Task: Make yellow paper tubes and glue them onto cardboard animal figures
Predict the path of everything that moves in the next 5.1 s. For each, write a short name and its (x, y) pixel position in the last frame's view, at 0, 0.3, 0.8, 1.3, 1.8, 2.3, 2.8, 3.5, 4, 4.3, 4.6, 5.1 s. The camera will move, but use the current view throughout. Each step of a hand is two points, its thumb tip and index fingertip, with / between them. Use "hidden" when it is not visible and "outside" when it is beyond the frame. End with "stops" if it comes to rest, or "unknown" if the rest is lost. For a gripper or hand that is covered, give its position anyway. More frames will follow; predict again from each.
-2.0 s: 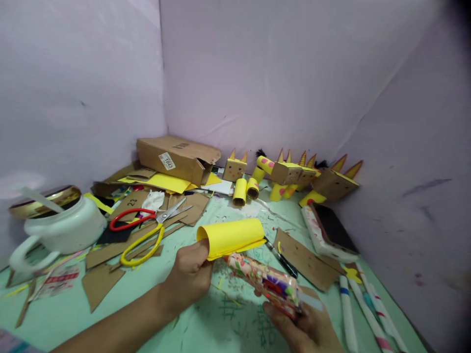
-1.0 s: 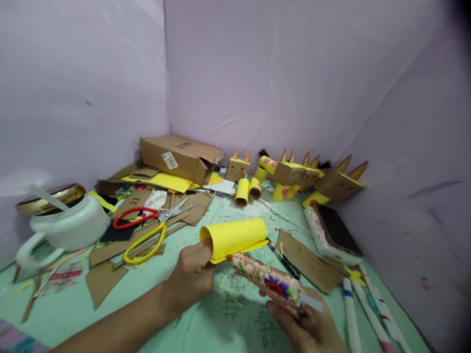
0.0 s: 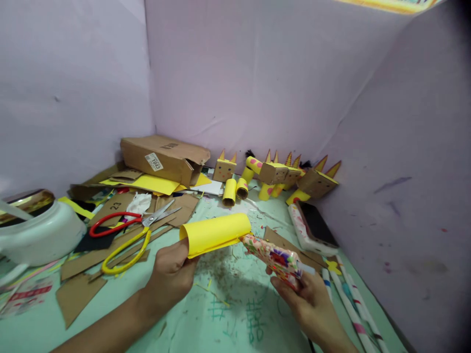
long yellow paper tube: (216, 234) (215, 232) (214, 231) (215, 232) (219, 235) (225, 238) (224, 244) (221, 245) (219, 244) stops
floral hot glue gun: (276, 260) (281, 257) (283, 254) (278, 267) (269, 274) (285, 248) (260, 254) (252, 254) (248, 258) stops
left hand: (200, 252)/(210, 248) (200, 248)/(209, 246) (200, 248)/(205, 249) (202, 250)/(211, 246) (203, 252)/(213, 250) (216, 255)/(217, 250) (221, 258)/(222, 252) (211, 248)/(224, 250) (210, 247)/(220, 250) (210, 245)/(220, 249) (211, 243)/(219, 248) (212, 247)/(222, 251)
right hand: (270, 275)/(264, 271) (274, 272)/(268, 267) (278, 268)/(273, 266) (271, 285)/(263, 276) (265, 291)/(257, 287) (276, 271)/(264, 250) (243, 278)/(234, 255) (237, 276)/(232, 249) (236, 284)/(231, 272) (236, 282)/(231, 274) (236, 282)/(231, 265) (234, 286)/(232, 261)

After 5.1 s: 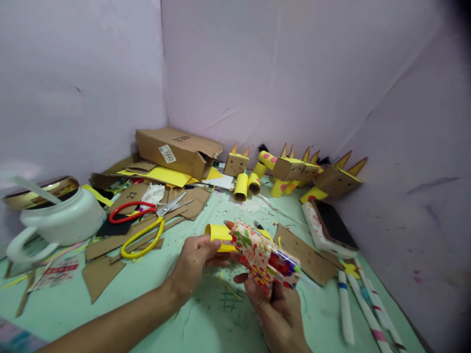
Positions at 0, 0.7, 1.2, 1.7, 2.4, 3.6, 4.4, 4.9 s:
floral hot glue gun: (262, 256) (258, 252) (258, 251) (256, 251) (257, 252) (258, 267) stops
left hand: (226, 239)/(235, 245) (229, 241)/(238, 251) (230, 254)/(240, 255) (235, 256)/(244, 248) (238, 267)/(245, 255) (219, 238)/(227, 250) (218, 243)/(217, 261) (216, 244)/(217, 262)
right hand: (248, 280)/(245, 255) (246, 278)/(243, 264) (246, 278)/(241, 265) (245, 276)/(241, 257) (246, 276)/(239, 260) (253, 291)/(250, 277) (252, 291)/(246, 261) (252, 290)/(244, 261)

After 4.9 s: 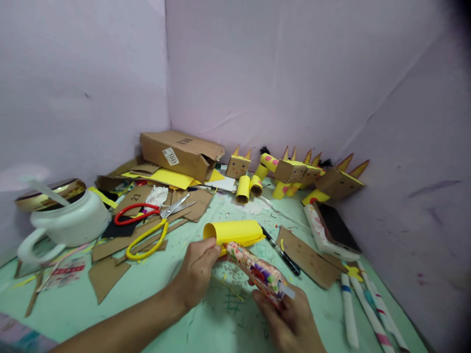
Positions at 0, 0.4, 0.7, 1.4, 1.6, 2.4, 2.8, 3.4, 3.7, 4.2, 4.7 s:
long yellow paper tube: (234, 234) (230, 231) (231, 231) (232, 232) (232, 232) (232, 233) (230, 230) (235, 228) (225, 224) (221, 220) (245, 242)
floral hot glue gun: (260, 271) (268, 267) (277, 265) (289, 266) (292, 267) (294, 266) (302, 264) (279, 217) (267, 218) (248, 218) (248, 218)
left hand: (221, 246)/(221, 264) (216, 240)/(220, 253) (219, 239)/(227, 244) (219, 238)/(226, 245) (218, 241)/(219, 247) (219, 239)/(224, 248) (218, 237)/(224, 244) (214, 231)/(219, 227) (214, 237)/(215, 225) (209, 235)/(209, 220) (233, 257)/(231, 245)
right hand: (256, 292)/(247, 263) (263, 284)/(255, 259) (275, 283)/(265, 268) (285, 283)/(278, 272) (287, 283)/(281, 270) (291, 283)/(285, 277) (295, 281)/(292, 273) (272, 225)/(278, 229) (262, 226)/(264, 222) (256, 238)/(255, 224) (273, 266)/(269, 245)

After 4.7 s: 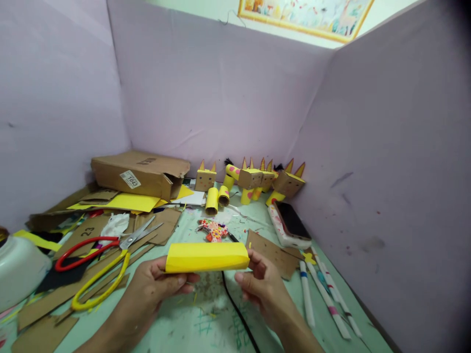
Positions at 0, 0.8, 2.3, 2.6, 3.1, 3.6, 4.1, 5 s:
left hand: (194, 275)/(195, 263) (197, 273)/(200, 269) (191, 264)/(193, 263) (188, 262)/(187, 259) (186, 267)/(189, 260) (190, 261)/(192, 257) (187, 262)/(186, 258) (193, 262)/(188, 256)
right hand: (233, 274)/(232, 254) (236, 270)/(235, 266) (244, 263)/(237, 263) (249, 259)/(241, 257) (247, 263)/(243, 267) (244, 258)/(244, 260) (247, 259)/(246, 258) (248, 255)/(248, 256)

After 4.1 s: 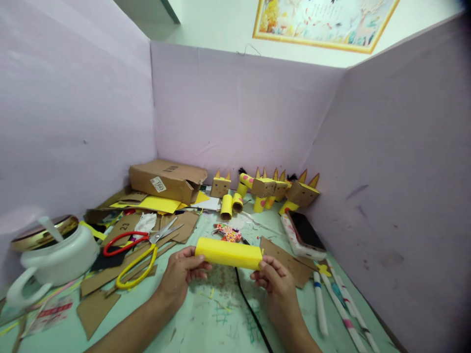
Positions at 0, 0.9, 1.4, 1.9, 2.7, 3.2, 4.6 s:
long yellow paper tube: (229, 253) (231, 254) (231, 250) (230, 249) (233, 257) (237, 270) (236, 262)
left hand: (208, 256)/(207, 254) (213, 257)/(207, 253) (209, 270)/(214, 264) (206, 254)/(200, 243) (211, 269)/(225, 271) (213, 297)/(227, 306) (220, 270)/(221, 260)
right hand: (260, 259)/(260, 260) (261, 255)/(261, 258) (260, 255)/(259, 257) (262, 253)/(261, 257) (263, 260)/(264, 261) (256, 268)/(263, 246) (254, 271)/(253, 282)

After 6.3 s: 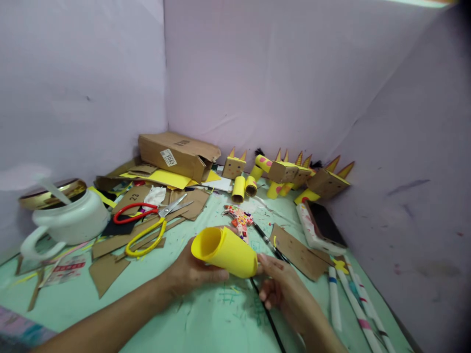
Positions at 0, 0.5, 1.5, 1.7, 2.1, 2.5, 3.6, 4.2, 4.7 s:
long yellow paper tube: (226, 252) (224, 260) (219, 276) (217, 285) (240, 272) (237, 266) (203, 226) (208, 232) (210, 232)
floral hot glue gun: (240, 219) (240, 219) (240, 219) (240, 219) (240, 219) (240, 219) (293, 215) (259, 260) (273, 262)
left hand: (232, 280)/(236, 234) (233, 285)/(236, 249) (208, 244)/(204, 271) (211, 252)/(198, 275) (216, 270)/(205, 281) (216, 257)/(206, 264) (186, 225)/(181, 230) (196, 233)/(190, 239) (197, 233)/(193, 240)
right hand: (258, 253)/(255, 258) (245, 271)/(251, 261) (232, 288)/(222, 293) (229, 298)/(220, 303) (231, 294)/(227, 300) (259, 268)/(257, 268) (270, 237)/(273, 229) (250, 288)/(250, 293) (253, 285)/(249, 282)

